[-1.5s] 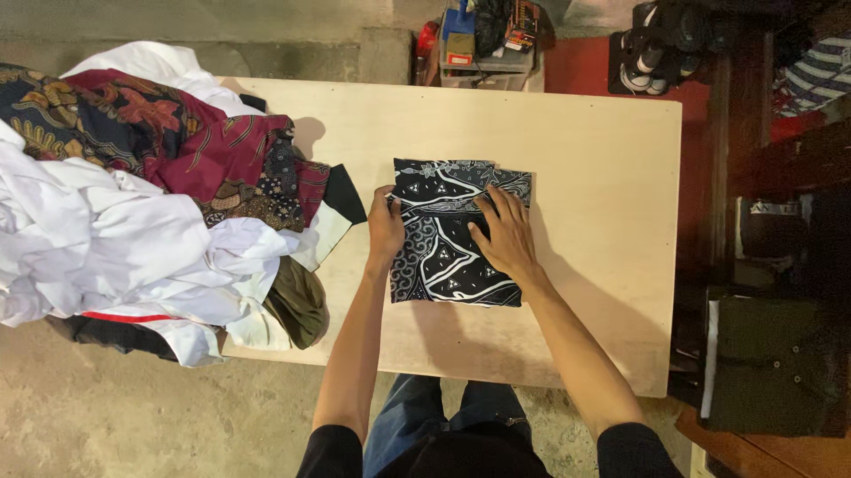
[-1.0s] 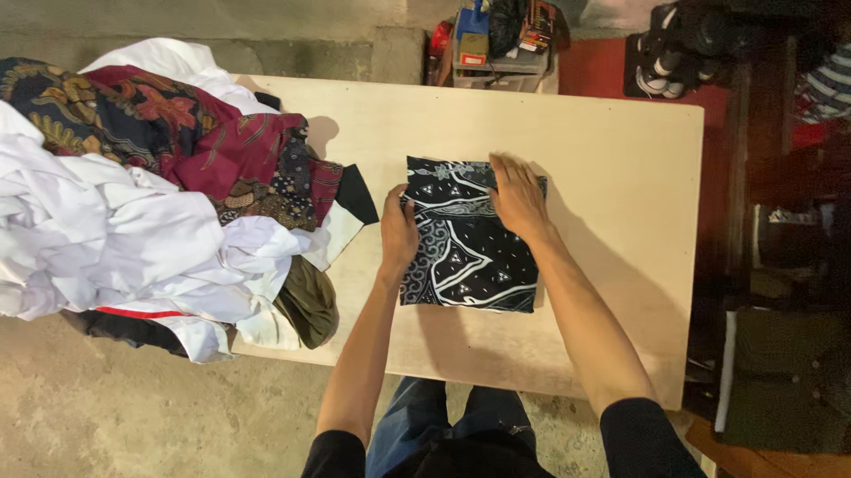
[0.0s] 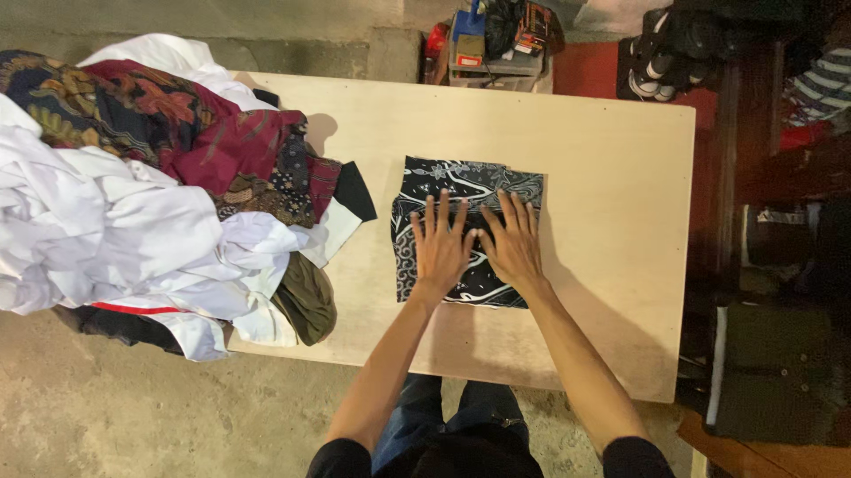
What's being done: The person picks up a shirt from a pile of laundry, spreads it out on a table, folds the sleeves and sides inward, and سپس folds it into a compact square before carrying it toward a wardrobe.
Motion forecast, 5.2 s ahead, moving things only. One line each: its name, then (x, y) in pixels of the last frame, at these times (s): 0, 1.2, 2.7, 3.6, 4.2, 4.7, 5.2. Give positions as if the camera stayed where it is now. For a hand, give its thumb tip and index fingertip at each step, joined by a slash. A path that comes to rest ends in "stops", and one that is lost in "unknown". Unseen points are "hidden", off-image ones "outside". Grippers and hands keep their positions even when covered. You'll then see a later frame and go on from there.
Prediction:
left hand: (471, 229)/(463, 200) (455, 241)/(458, 211) (446, 167)/(443, 167) (463, 222)/(454, 193) (435, 214)/(420, 184) (435, 221)/(401, 200) (406, 232)/(392, 231)
right hand: (481, 230)/(485, 205) (463, 240)/(470, 211) (486, 163)/(487, 158) (476, 215)/(480, 189) (501, 211)/(514, 182) (512, 227)/(536, 212) (490, 257)/(498, 225)

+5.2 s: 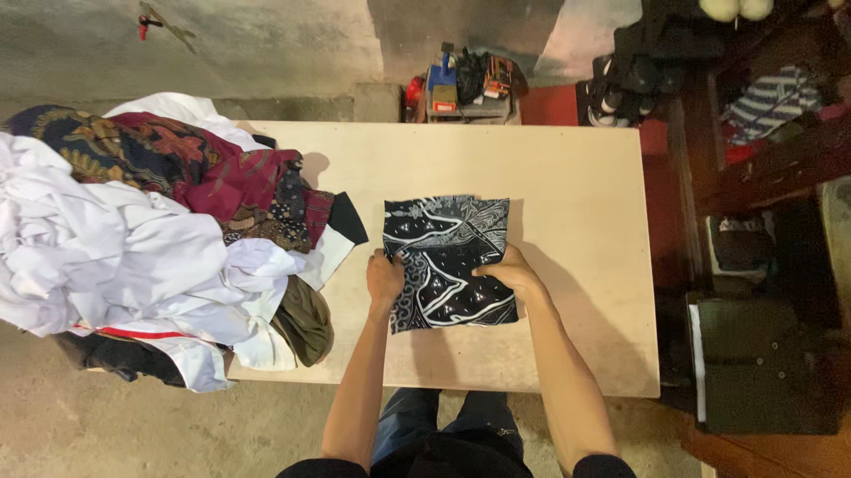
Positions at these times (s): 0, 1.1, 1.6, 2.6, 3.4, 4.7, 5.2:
black and white batik shirt: (448, 262) (466, 231) (460, 237) (464, 219) (466, 225) (469, 231) (473, 237)
left hand: (398, 256)/(385, 255) (416, 252)/(403, 241) (405, 244)/(398, 229) (406, 219)/(401, 208) (414, 194)/(416, 187) (419, 231)/(421, 242) (410, 208)/(398, 209)
right hand: (475, 272)/(481, 244) (455, 283)/(453, 264) (506, 218)/(515, 192) (518, 183)/(525, 178) (531, 204)/(541, 190) (517, 234)/(530, 230) (530, 228)/(551, 217)

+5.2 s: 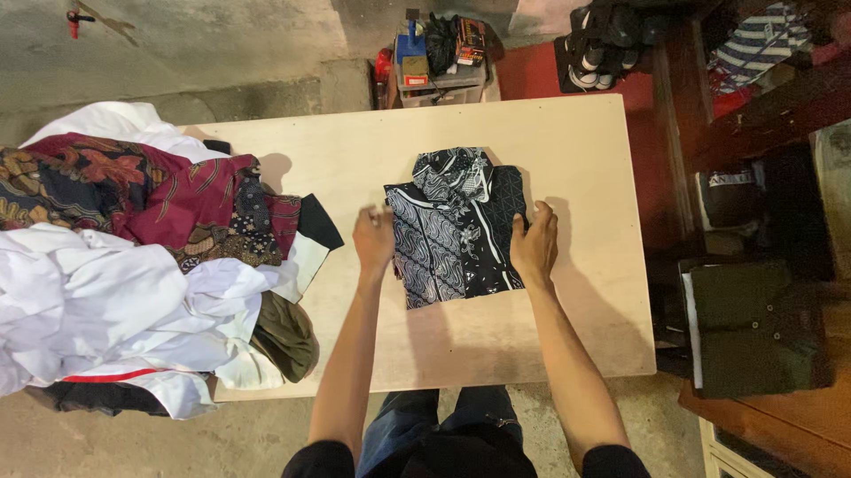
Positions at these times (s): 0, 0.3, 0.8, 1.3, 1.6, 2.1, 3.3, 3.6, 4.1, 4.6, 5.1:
black and white batik shirt: (457, 231) (460, 231) (460, 228) (453, 230) (453, 232) (459, 231) (559, 236) (693, 255) (841, 288) (816, 280) (781, 274)
left hand: (388, 207)/(376, 208) (404, 195)/(396, 200) (396, 207)/(380, 201) (413, 258)/(400, 256) (399, 255)/(398, 255) (409, 246)/(413, 253) (516, 213)/(522, 207) (666, 222)/(671, 210) (840, 234)/(840, 231) (797, 232)/(797, 216) (761, 234)/(748, 202)
right hand: (517, 217)/(539, 202) (507, 207)/(528, 191) (516, 210)/(533, 186) (503, 227)/(517, 217) (511, 233)/(513, 220) (506, 241)/(517, 226) (609, 241)/(609, 230) (740, 276)/(744, 278) outside (828, 313)/(838, 318) (801, 311)/(833, 331)

